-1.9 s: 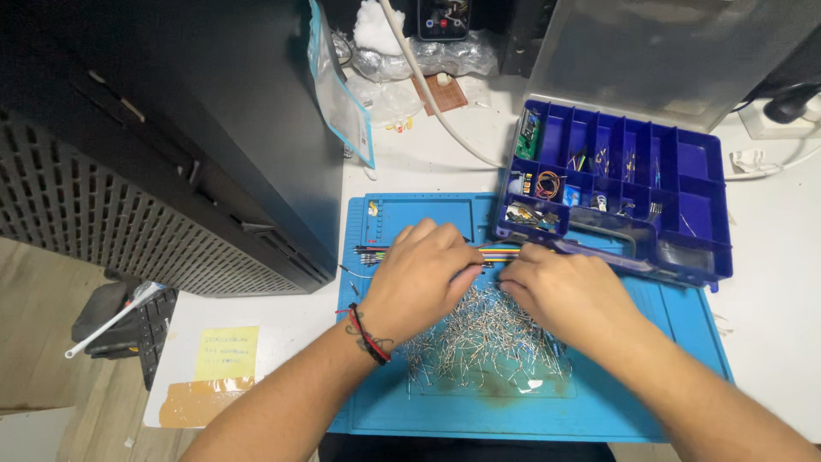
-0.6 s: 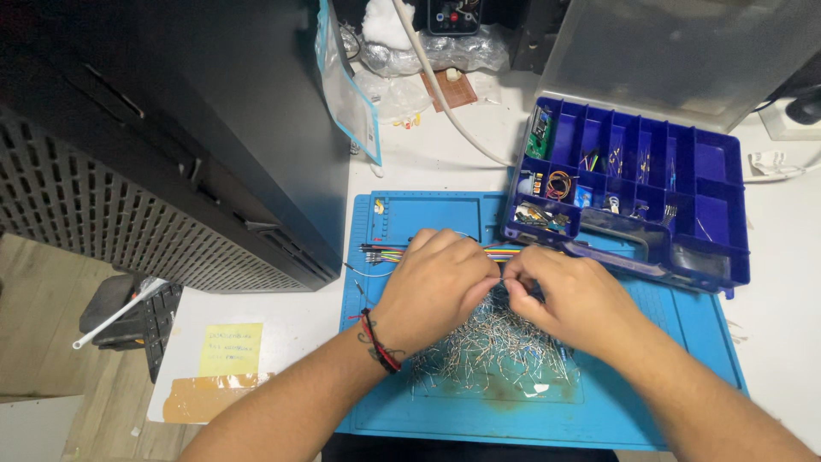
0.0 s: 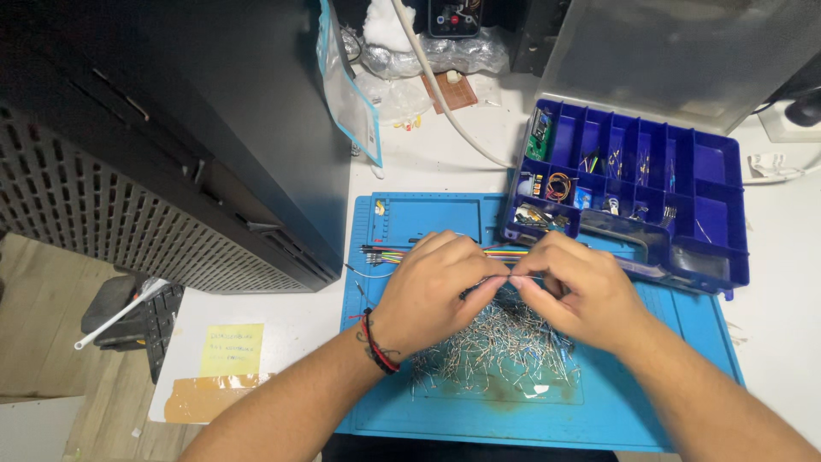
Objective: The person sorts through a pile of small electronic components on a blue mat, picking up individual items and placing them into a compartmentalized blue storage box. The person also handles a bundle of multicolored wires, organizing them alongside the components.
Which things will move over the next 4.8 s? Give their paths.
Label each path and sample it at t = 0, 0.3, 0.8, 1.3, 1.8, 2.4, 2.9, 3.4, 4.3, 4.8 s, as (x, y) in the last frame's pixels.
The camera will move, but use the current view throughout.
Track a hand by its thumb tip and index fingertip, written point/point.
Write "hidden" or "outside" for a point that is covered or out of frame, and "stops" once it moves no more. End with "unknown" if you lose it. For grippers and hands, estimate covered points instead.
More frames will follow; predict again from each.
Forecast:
small blue resistor: (511, 275) (513, 281) (516, 282) (514, 283) (516, 285) (548, 248) (666, 156) hidden hidden hidden
left hand: (499, 280)/(506, 270) (504, 282)/(507, 278) (504, 282)/(511, 274) (502, 280)/(509, 280) (508, 286)/(515, 278) (500, 278)/(488, 242) (505, 281)/(505, 273) (505, 273)/(514, 244) (499, 272)/(507, 263) (505, 278)/(513, 266)
right hand: (517, 277)/(516, 279) (519, 281)/(517, 282) (520, 282)/(522, 282) (519, 282)/(519, 282) (523, 280)/(524, 284) (560, 247)/(560, 252) (673, 158)/(677, 151) (518, 275)/(516, 258) (520, 270)/(520, 265) (517, 268)/(516, 268)

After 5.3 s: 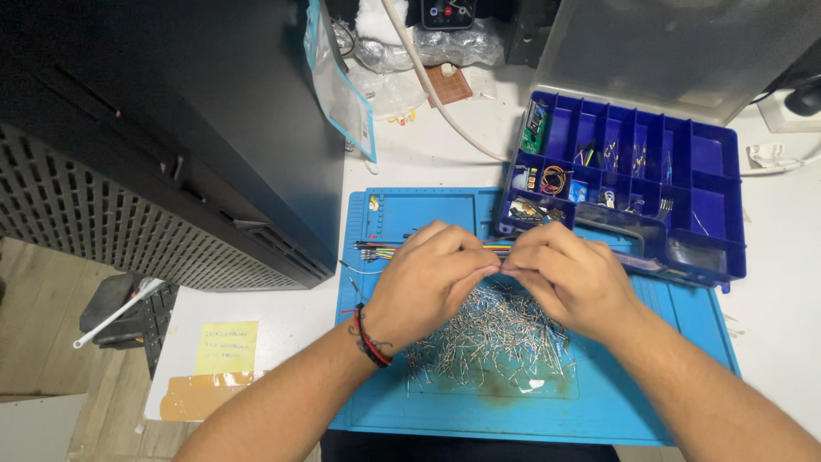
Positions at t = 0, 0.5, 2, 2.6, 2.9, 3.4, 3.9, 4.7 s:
left hand: (487, 266)/(501, 262) (486, 264)/(491, 260) (493, 276)/(506, 268) (493, 269)/(506, 263) (489, 265)/(503, 258) (494, 271)/(504, 264) (498, 277)/(507, 271) (506, 286)/(504, 256)
right hand: (510, 261)/(508, 265) (512, 261)/(512, 265) (504, 279)/(510, 281) (508, 276)/(512, 278) (512, 276)/(513, 279) (506, 282)/(515, 277) (506, 284)/(510, 286) (511, 270)/(509, 270)

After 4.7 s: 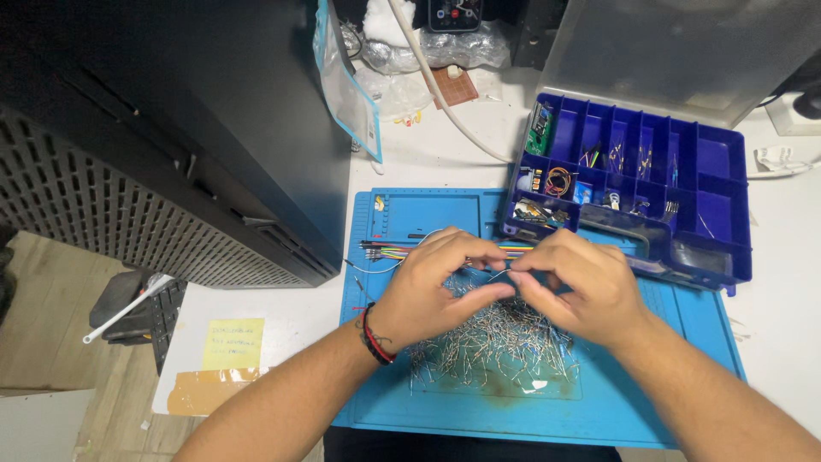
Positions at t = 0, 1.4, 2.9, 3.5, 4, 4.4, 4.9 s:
left hand: (509, 285)/(507, 256) (500, 277)/(513, 271) (511, 310)/(481, 296) (510, 304)/(483, 306) (515, 317)/(483, 299) (527, 380)/(543, 292) (521, 358)/(512, 304)
right hand: (514, 270)/(513, 269) (513, 275)/(509, 272) (635, 166)/(643, 152) (571, 305)/(565, 281) (591, 301)/(581, 286) (579, 312)/(568, 292) (576, 310)/(582, 313)

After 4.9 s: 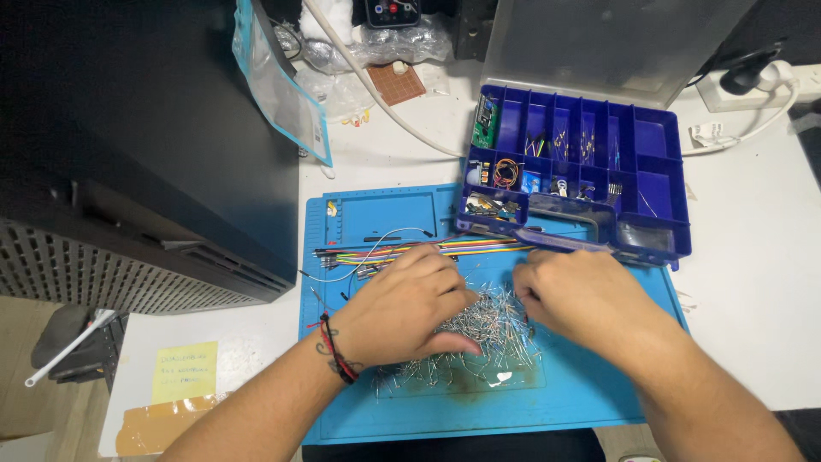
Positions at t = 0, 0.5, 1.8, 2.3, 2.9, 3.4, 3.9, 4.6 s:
small beige resistor: hidden hidden hidden hidden hidden (484, 296) (460, 271) (556, 182)
left hand: (478, 355)/(468, 302) (478, 361)/(480, 306) (476, 377)/(470, 325) (476, 378)/(467, 326) (472, 366)/(462, 323) (474, 350)/(461, 309) (465, 294)/(461, 252) (461, 284)/(460, 280)
right hand: (532, 301)/(538, 303) (529, 284)/(508, 262) (504, 295)/(507, 291) (505, 314)/(510, 308) (494, 297)/(496, 296) (489, 294)/(500, 288) (462, 276)/(461, 278) (565, 199)/(564, 193)

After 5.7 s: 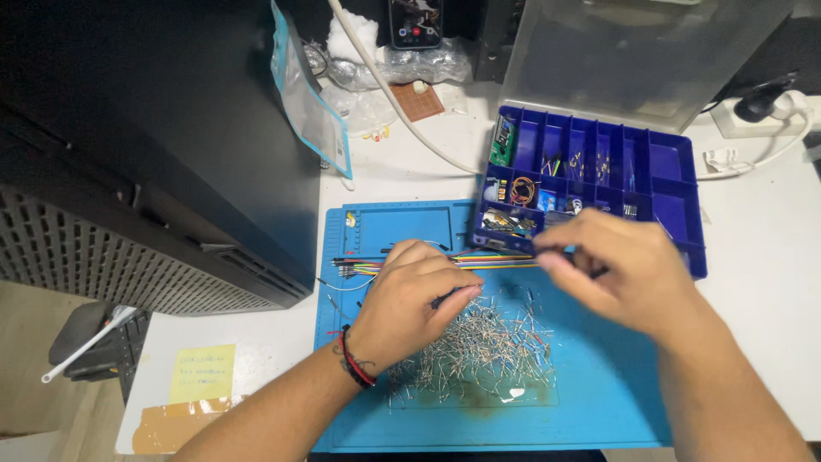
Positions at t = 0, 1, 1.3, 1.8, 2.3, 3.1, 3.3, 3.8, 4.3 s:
small beige resistor: hidden (479, 301) (493, 273) (479, 289) (478, 284) (487, 279) (509, 268) (601, 152) hidden
left hand: (478, 291)/(479, 290) (470, 299)/(465, 304) (468, 291)/(467, 292) (470, 293)/(478, 290) (469, 292)/(478, 289) (469, 290)/(478, 283) (469, 283)/(476, 262) (462, 276)/(466, 259) (470, 326)/(456, 328)
right hand: (544, 261)/(540, 248) (489, 291)/(490, 297) (505, 272)/(502, 272) (485, 285)/(480, 285) (485, 280)/(484, 282) (488, 277)/(491, 278) (508, 271)/(515, 277) (610, 155)/(608, 150) (512, 306)/(512, 309)

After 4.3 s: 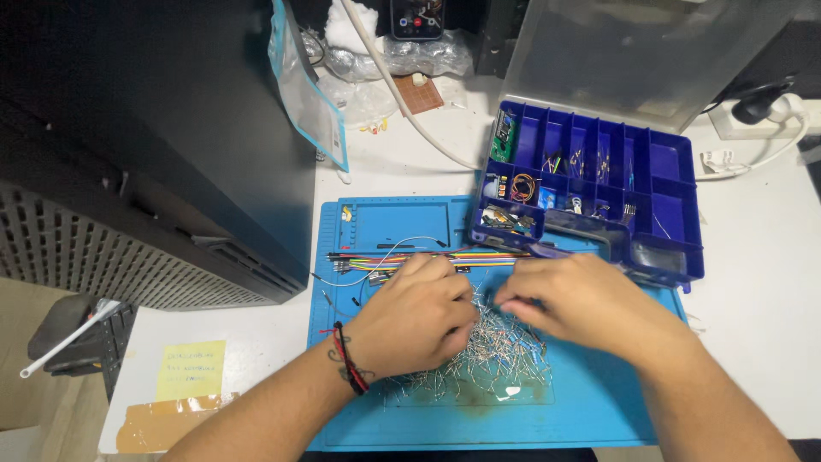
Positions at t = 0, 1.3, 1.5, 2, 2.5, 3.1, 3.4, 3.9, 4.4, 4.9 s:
small dark electronic component: (495, 303) (568, 209) (573, 194) hidden hidden hidden hidden hidden hidden hidden
small resistor with thin leads: hidden hidden hidden hidden hidden hidden (494, 295) (476, 283) stops
left hand: (469, 325)/(455, 327) (469, 296)/(464, 298) (451, 275)/(449, 279) (400, 238)/(388, 256) (429, 258)/(408, 268) (446, 282)/(434, 282) (458, 292)/(455, 269) (468, 284)/(471, 278) stops
right hand: (511, 305)/(511, 308) (574, 218)/(575, 203) (580, 201)/(579, 187) (476, 325)/(472, 293) (528, 289)/(528, 288) (518, 283)/(516, 281) (503, 286)/(509, 283) (484, 288)/(486, 284) stops

